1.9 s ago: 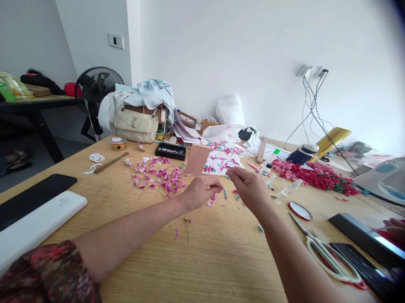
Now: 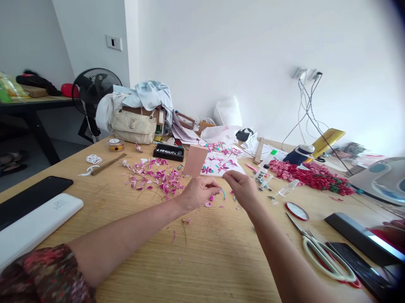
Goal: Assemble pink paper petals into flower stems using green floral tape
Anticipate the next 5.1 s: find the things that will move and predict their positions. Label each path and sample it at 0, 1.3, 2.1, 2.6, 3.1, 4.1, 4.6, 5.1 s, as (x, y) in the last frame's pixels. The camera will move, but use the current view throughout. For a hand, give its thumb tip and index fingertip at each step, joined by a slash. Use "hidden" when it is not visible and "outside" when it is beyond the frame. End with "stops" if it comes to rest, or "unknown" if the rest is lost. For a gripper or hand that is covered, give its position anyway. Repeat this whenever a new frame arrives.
thin stem with teal leaf: (222, 192) (213, 187) (213, 184) (222, 192) (215, 183) (220, 193) (216, 184) (215, 182)
left hand: (220, 189)/(221, 192) (212, 186)/(214, 191) (210, 183)/(213, 186) (218, 189)/(220, 192) (211, 182)/(213, 185) (216, 189)/(218, 193) (217, 185)/(215, 188) (217, 181)/(213, 182)
right hand: (225, 176)/(222, 183) (215, 195)/(214, 204) (208, 197)/(207, 206) (230, 177)/(228, 182) (211, 200)/(210, 211) (228, 178)/(227, 184) (211, 197)/(210, 206) (248, 227)/(240, 221)

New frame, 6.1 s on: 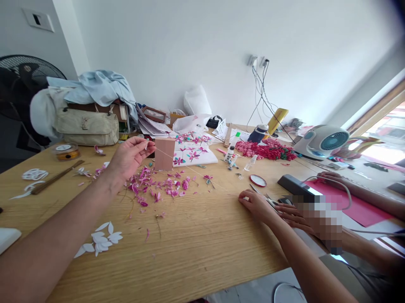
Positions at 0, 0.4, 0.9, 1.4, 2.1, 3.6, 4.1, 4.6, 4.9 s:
thin stem with teal leaf: (148, 143) (128, 131) (128, 132) (120, 131) (111, 128) hidden hidden (37, 99) (148, 139)
small teal spool of thread: (246, 199) (248, 199) hidden hidden hidden (255, 198) (252, 197) (251, 201) (251, 201)
left hand: (148, 143)/(146, 142) (127, 133)/(126, 132) (128, 133)/(127, 132) (119, 132)/(119, 129) (111, 130)/(109, 125) unknown
right hand: (240, 198)/(239, 201) (242, 198)/(241, 200) (245, 197)/(246, 203) (241, 197)/(239, 201) (240, 198)/(236, 199) (248, 199)/(245, 199) (251, 197)/(245, 193) (257, 200)/(250, 197) (234, 167)/(231, 161)

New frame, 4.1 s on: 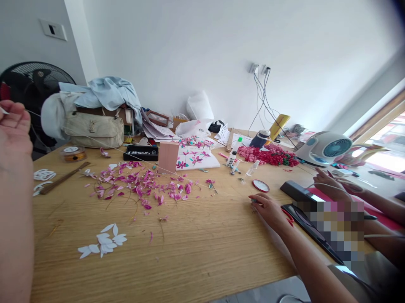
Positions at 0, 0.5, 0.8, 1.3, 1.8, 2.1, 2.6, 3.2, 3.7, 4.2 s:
thin stem with teal leaf: hidden (56, 105) (156, 143) (170, 157) (176, 162) (177, 165) (175, 164) (172, 162) (175, 167) (175, 166)
right hand: (254, 202)/(247, 199) (259, 206)/(252, 203) (237, 173)/(234, 166) (177, 155)/(180, 162) (178, 166)/(180, 168) (179, 167)/(179, 171) (179, 167)/(175, 169) (170, 170)/(170, 168) (178, 177)/(178, 182) (180, 181)/(179, 187)

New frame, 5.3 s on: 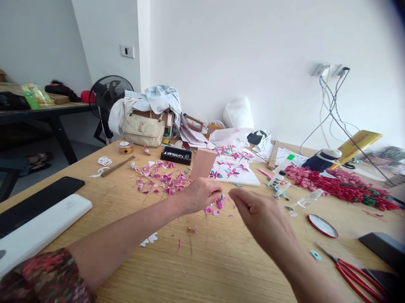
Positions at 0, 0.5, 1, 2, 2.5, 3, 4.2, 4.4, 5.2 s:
thin stem with teal leaf: (222, 197) (220, 186) (230, 198) (221, 188) (229, 192) (227, 203) (226, 190) (224, 195) (222, 192)
left hand: (219, 192)/(222, 198) (218, 184)/(218, 186) (228, 194)/(227, 196) (218, 185)/(219, 188) (226, 191)/(225, 191) (225, 198)/(227, 202) (223, 188)/(222, 190) (221, 192)/(223, 196) (218, 189)/(220, 192)
right hand: (233, 194)/(230, 199) (217, 207)/(215, 216) (231, 185)/(228, 192) (220, 211)/(218, 219) (224, 191)/(222, 199) (239, 188)/(235, 194) (219, 207)/(217, 215) (227, 210)/(224, 217) (221, 212)/(221, 222)

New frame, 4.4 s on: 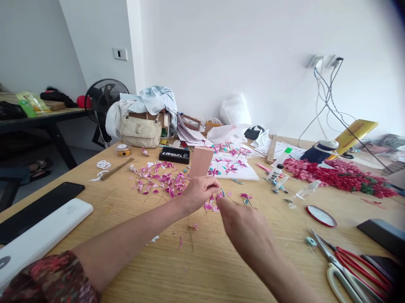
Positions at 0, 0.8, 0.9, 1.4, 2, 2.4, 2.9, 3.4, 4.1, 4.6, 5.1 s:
thin stem with teal leaf: (222, 191) (220, 188) (222, 194) (223, 187) (228, 194) (221, 184) (219, 181) (220, 183) (225, 183) (228, 183) (233, 182)
left hand: (218, 189)/(220, 193) (216, 186)/(218, 189) (217, 190)/(220, 194) (221, 185)/(219, 186) (228, 191)/(224, 192) (219, 179)/(216, 181) (215, 178)/(214, 179) (217, 181)/(215, 182) (217, 181)/(218, 184) (219, 187)/(220, 188) (217, 190)/(220, 191)
right hand: (225, 206)/(223, 213) (220, 208)/(220, 218) (228, 200)/(228, 209) (218, 205)/(217, 215) (224, 183)/(224, 192) (223, 192)/(222, 189) (209, 183)/(213, 180) (215, 182)/(217, 183) (219, 182)/(218, 185) (223, 181)/(222, 184) (228, 179)/(228, 182)

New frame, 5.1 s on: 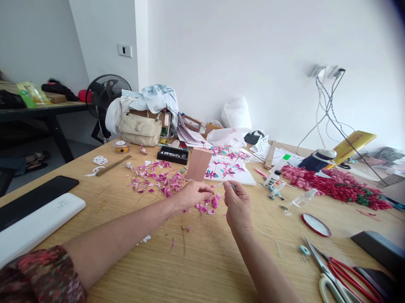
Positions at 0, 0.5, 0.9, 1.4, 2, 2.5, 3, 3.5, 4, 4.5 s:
thin stem with teal leaf: (229, 185) (224, 186) (221, 186) (225, 186) (218, 188) (222, 185) (226, 184) (220, 188) (219, 189) (217, 186)
left hand: (213, 193)/(216, 194) (217, 190)/(215, 190) (214, 186)/(213, 192) (209, 190)/(211, 192) (215, 187)/(213, 191) (217, 191)/(217, 195) (211, 178)/(212, 179) (216, 187)/(212, 189) stops
right hand: (225, 182)/(224, 185) (219, 184)/(218, 187) (219, 183)/(220, 187) (221, 184)/(220, 186) (218, 185)/(218, 189) (224, 183)/(225, 187) (223, 183)/(221, 186) (215, 186)/(214, 188) (215, 187)/(214, 191) (215, 187)/(213, 191)

